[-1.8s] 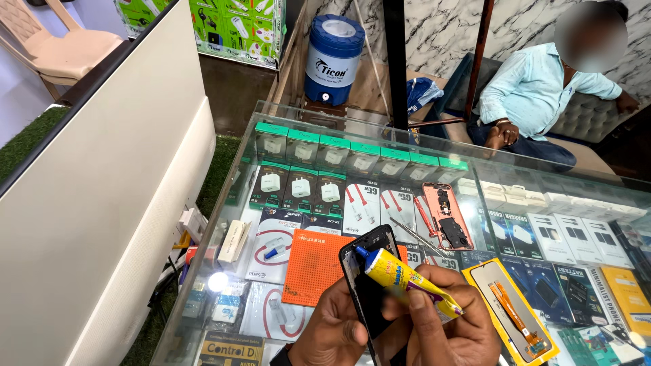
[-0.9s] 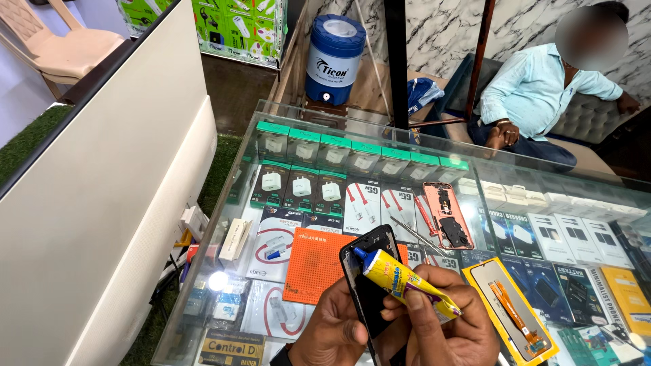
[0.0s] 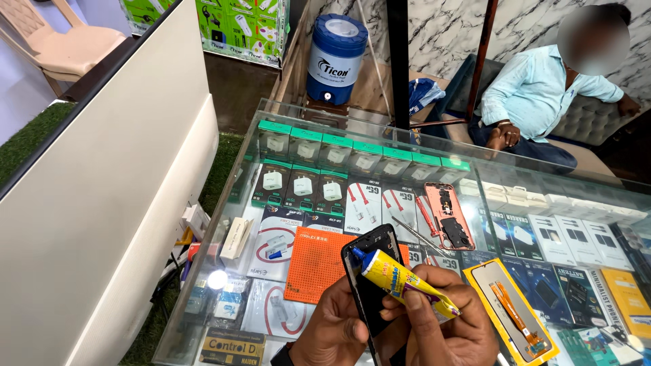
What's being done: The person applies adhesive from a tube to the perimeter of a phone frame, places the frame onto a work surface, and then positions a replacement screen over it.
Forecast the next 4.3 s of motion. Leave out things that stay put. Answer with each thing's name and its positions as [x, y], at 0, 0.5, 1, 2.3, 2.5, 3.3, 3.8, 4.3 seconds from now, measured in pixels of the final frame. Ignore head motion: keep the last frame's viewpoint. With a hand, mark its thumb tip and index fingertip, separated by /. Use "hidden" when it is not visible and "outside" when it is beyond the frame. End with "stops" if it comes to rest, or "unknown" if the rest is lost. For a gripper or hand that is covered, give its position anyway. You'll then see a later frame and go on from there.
black phone frame: [379, 298] [379, 297] [378, 297] [372, 282] [368, 259] [362, 240] stops
yellow glue tube with blue nozzle: [405, 281] [404, 281] [402, 281] [391, 257] [381, 229] [379, 212] stops
left hand: [362, 329]/[384, 282] [363, 328]/[382, 284] [362, 327]/[382, 284] [353, 299]/[371, 267] [342, 265]/[365, 242] [336, 243]/[363, 222] stops
right hand: [417, 293]/[422, 302] [415, 294]/[420, 301] [412, 294]/[419, 302] [402, 269]/[406, 275] [390, 239]/[393, 238] [387, 221]/[392, 220] stops

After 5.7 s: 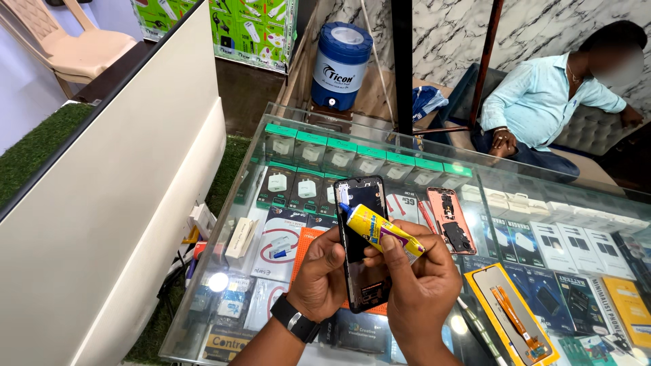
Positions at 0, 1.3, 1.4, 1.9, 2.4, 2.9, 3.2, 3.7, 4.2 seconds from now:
yellow glue tube with blue nozzle: [382, 231] [380, 238] [381, 239] [379, 242] [378, 245] [378, 246] [378, 248] [377, 252] [376, 256]
left hand: [336, 247]/[364, 229] [334, 245]/[367, 226] [333, 244]/[364, 229] [331, 242]/[362, 229] [329, 241]/[362, 227] [329, 241]/[365, 225] [325, 241]/[363, 225] stops
right hand: [391, 241]/[395, 238] [391, 248]/[394, 246] [391, 250]/[393, 245] [389, 252]/[392, 247] [387, 256]/[391, 250] [388, 257]/[390, 250] [387, 258]/[389, 252] [385, 263]/[389, 253] [386, 265]/[390, 263]

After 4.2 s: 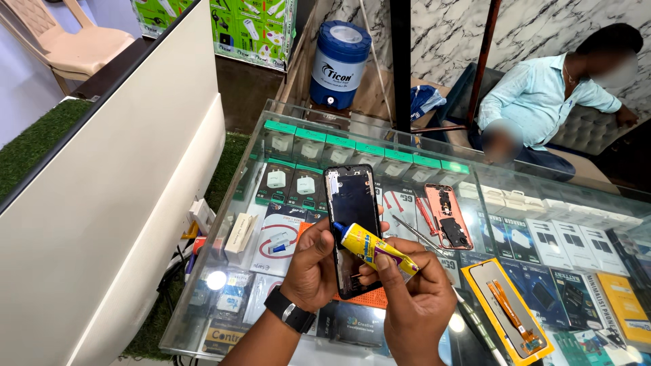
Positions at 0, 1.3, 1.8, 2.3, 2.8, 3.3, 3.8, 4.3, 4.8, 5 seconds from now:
black phone frame: [355, 232] [350, 229] [349, 229] [349, 228] [348, 227] [347, 227] [346, 226] stops
yellow glue tube with blue nozzle: [376, 250] [372, 260] [373, 265] [373, 268] [371, 270] [372, 271] stops
left hand: [323, 231]/[365, 212] [315, 229]/[360, 208] [315, 229]/[358, 207] [316, 229]/[359, 207] [315, 228]/[358, 207] [315, 227]/[358, 205] [313, 226]/[353, 203] stops
right hand: [386, 259]/[390, 258] [382, 271]/[387, 271] [383, 276]/[387, 277] [383, 278]/[387, 281] [381, 280]/[384, 282] stops

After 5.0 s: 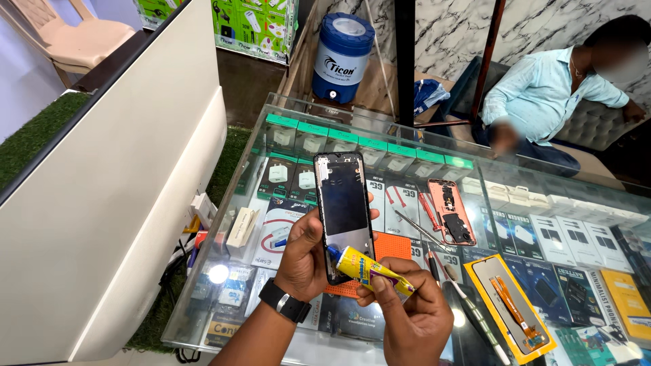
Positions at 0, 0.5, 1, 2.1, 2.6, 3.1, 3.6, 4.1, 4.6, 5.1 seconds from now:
black phone frame: [344, 219] [345, 216] [343, 214] [337, 208] [335, 206] [334, 205] [333, 203] [335, 202] [339, 204] [343, 202]
yellow glue tube with blue nozzle: [371, 271] [373, 273] [372, 277] [368, 280] [367, 284] [366, 287] [364, 286] [364, 278] [367, 267] [368, 263]
left hand: [312, 220]/[353, 195] [314, 217]/[354, 198] [310, 216]/[352, 189] [305, 214]/[347, 192] [303, 208]/[338, 192] [302, 206]/[335, 196] [301, 205]/[341, 184] [302, 201]/[345, 185] [308, 204]/[349, 186] [310, 201]/[355, 186]
right hand: [383, 280]/[386, 280] [383, 281]/[387, 283] [380, 284]/[384, 280] [378, 288]/[382, 286] [377, 292]/[381, 292] [376, 295]/[379, 292] [375, 295]/[379, 293] [378, 287]/[382, 283] [383, 271]/[387, 270] [382, 262]/[393, 261]

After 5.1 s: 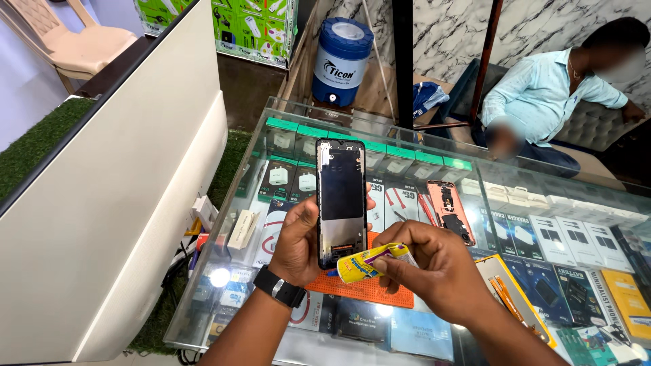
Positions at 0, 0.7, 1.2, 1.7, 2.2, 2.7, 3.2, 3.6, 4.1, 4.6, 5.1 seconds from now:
yellow glue tube with blue nozzle: [367, 264] [371, 257] [370, 258] [370, 258] [371, 258] [375, 258] [375, 258] [378, 257] [382, 255] [385, 255] [388, 253]
right hand: [381, 263]/[392, 262] [386, 257]/[385, 254] [384, 258]/[387, 257] [385, 257]/[389, 255] [385, 258]/[389, 256] [388, 259]/[391, 256] [387, 257]/[392, 256] [390, 256]/[392, 253] [393, 255]/[392, 249] [397, 254]/[398, 250] [401, 252]/[402, 250]

